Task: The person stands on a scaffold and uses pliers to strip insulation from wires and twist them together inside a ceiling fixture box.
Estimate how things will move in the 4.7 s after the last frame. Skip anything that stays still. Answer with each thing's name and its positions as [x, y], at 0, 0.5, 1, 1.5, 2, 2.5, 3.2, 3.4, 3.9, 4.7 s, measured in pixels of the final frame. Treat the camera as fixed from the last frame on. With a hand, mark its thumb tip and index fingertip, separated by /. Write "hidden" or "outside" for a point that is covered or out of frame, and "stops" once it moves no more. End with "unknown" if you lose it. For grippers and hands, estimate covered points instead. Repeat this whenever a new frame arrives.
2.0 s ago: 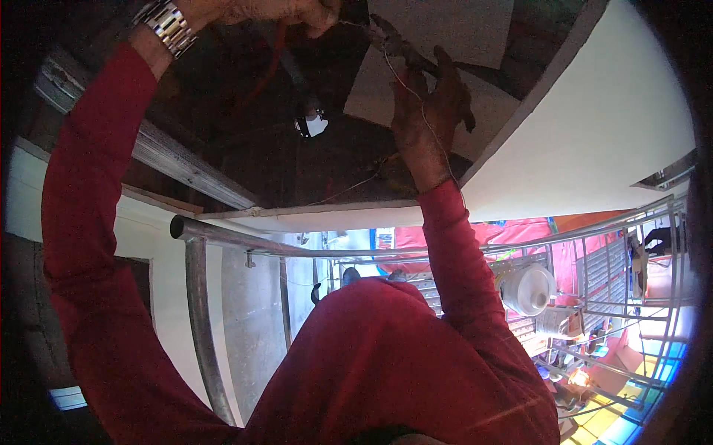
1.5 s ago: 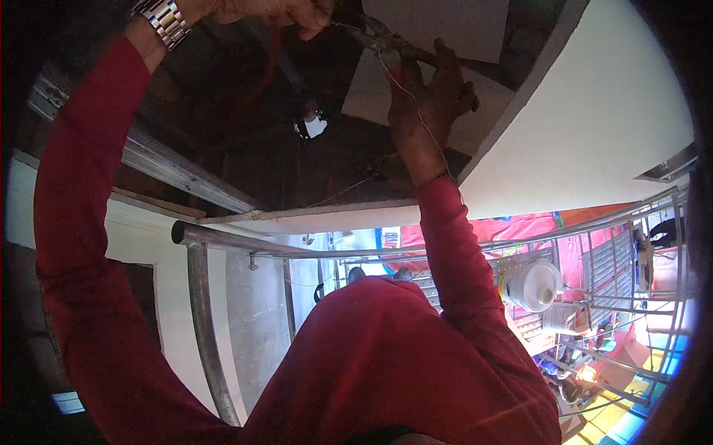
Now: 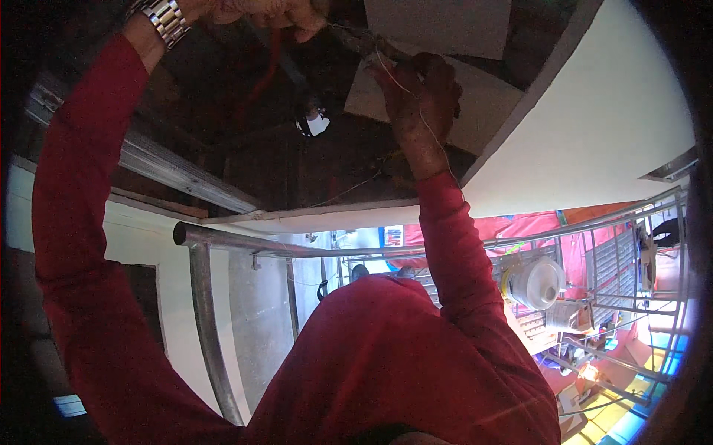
red-handled pliers: [390, 60] [379, 100] [387, 137] [378, 125] [388, 63] [392, 53] [387, 57] [378, 61] [378, 62] [360, 110]
thin pale wire: [418, 105] [415, 111] [402, 126] [418, 115] [425, 99] [428, 98] [427, 102] [417, 101] [424, 100] [411, 114]
left hand: [309, 28]/[298, 35] [334, 40]/[328, 29] [327, 66]/[323, 57] [349, 43]/[332, 41] [333, 22]/[322, 24] [329, 13]/[322, 19] [325, 21]/[316, 30] [318, 17]/[305, 28] [333, 11]/[324, 16] [331, 44]/[319, 43]
right hand: [379, 75]/[392, 62] [365, 119]/[374, 110] [383, 151]/[383, 158] [377, 160]/[380, 126] [386, 86]/[385, 57] [382, 67]/[385, 52] [378, 72]/[388, 59] [370, 76]/[376, 62] [367, 85]/[375, 63] [349, 129]/[348, 117]

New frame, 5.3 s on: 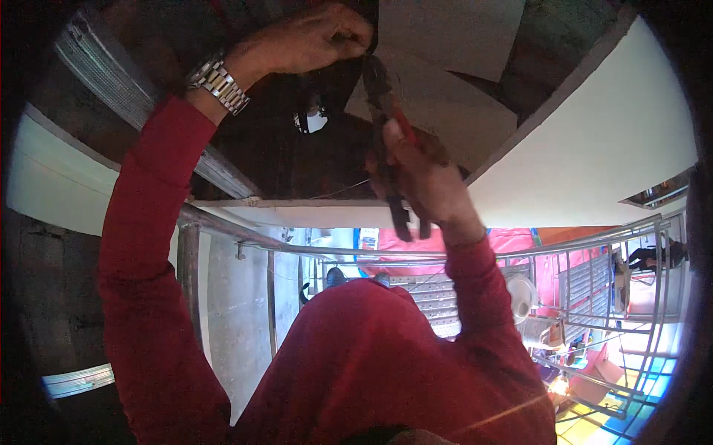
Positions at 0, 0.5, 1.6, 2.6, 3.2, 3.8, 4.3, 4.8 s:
red-handled pliers: [391, 128] [392, 134] [395, 81] [377, 103] [387, 118] [380, 111] [380, 131] [372, 111]
thin pale wire: [403, 120] [389, 124] [388, 99] [356, 124] [387, 118] [356, 121] [377, 130] [383, 112]
left hand: [356, 47]/[352, 38] [346, 56]/[348, 46] [336, 7]/[338, 11] [338, 38]/[331, 35] [369, 26]/[357, 25] [362, 39]/[339, 37] [376, 37]/[353, 37] [385, 4]/[368, 9]
right hand: [398, 126]/[385, 149] [415, 140]/[387, 150] [405, 126]/[402, 78] [366, 137]/[372, 118] [445, 129]/[408, 152] [389, 132]/[353, 125] [419, 123]/[355, 133] [413, 111]/[395, 123]

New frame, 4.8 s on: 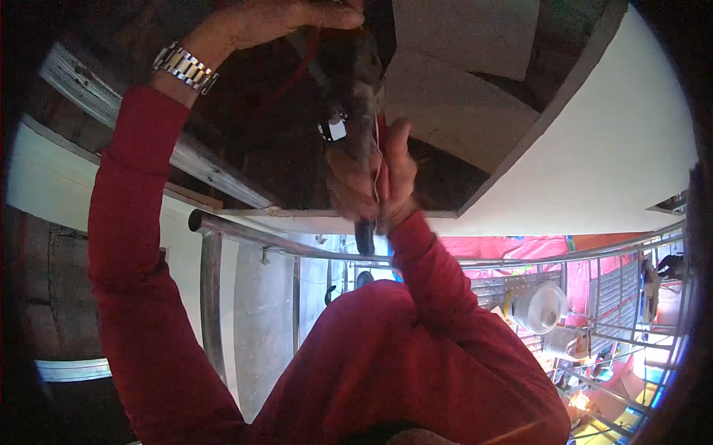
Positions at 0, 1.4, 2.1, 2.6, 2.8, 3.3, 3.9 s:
red-handled pliers: [367, 128] [381, 103] [390, 123] [419, 147] [439, 115] [393, 102] [392, 101]
thin pale wire: [377, 128] [411, 117] [427, 114] [393, 107] [392, 109] [395, 108] [398, 104]
left hand: [364, 18]/[353, 23] [360, 28]/[352, 27] [367, 37]/[351, 36] [367, 40]/[352, 41] [357, 40]/[347, 42] [328, 29]/[326, 31] [334, 20]/[336, 26]
right hand: [412, 123]/[387, 140] [370, 119]/[388, 104] [376, 141]/[379, 121] [465, 173]/[428, 192] [416, 159]/[434, 133] [390, 135]/[408, 100] [392, 125]/[397, 107]

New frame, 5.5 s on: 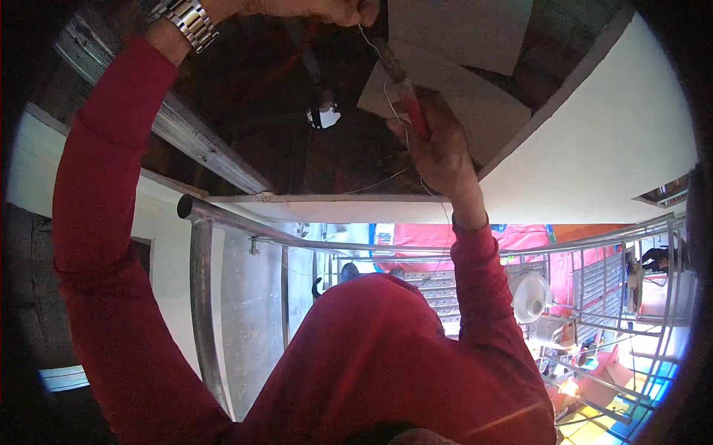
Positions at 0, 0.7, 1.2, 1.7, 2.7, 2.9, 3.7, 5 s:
red-handled pliers: [409, 105] [376, 119] [376, 118] [366, 120] [362, 139] [390, 132] [382, 161] [409, 118]
thin pale wire: [393, 109] [374, 121] [371, 125] [370, 111] [358, 117] [362, 116] [349, 132] [317, 173]
left hand: [364, 17]/[362, 16] [348, 29]/[351, 31] [355, 28]/[356, 32] [348, 17]/[355, 13] [355, 27]/[354, 21] [368, 34]/[368, 22] [314, 49]/[337, 49] [307, 91]/[322, 92]
right hand: [401, 118]/[406, 102] [409, 117]/[364, 133] [410, 123]/[358, 129] [412, 105]/[381, 160] [381, 131]/[350, 146] [390, 155]/[366, 154] [356, 182]/[358, 180] [391, 128]/[394, 126]

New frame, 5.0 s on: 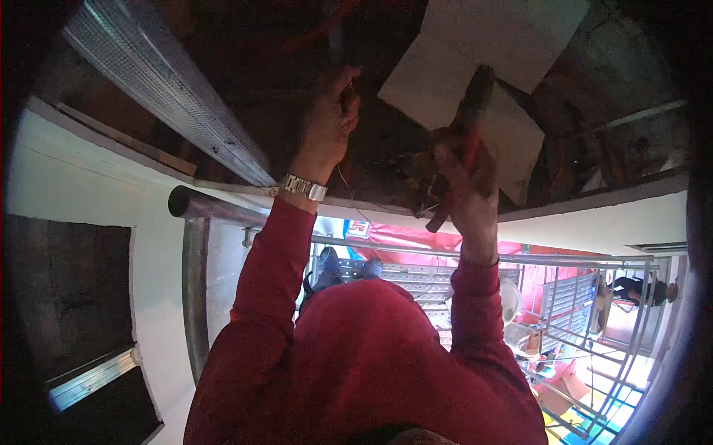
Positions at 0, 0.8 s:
red-handled pliers: [465, 139] [393, 118]
left hand: [345, 74]/[361, 78] [339, 88]/[352, 92]
right hand: [446, 147]/[443, 141] [396, 121]/[376, 112]

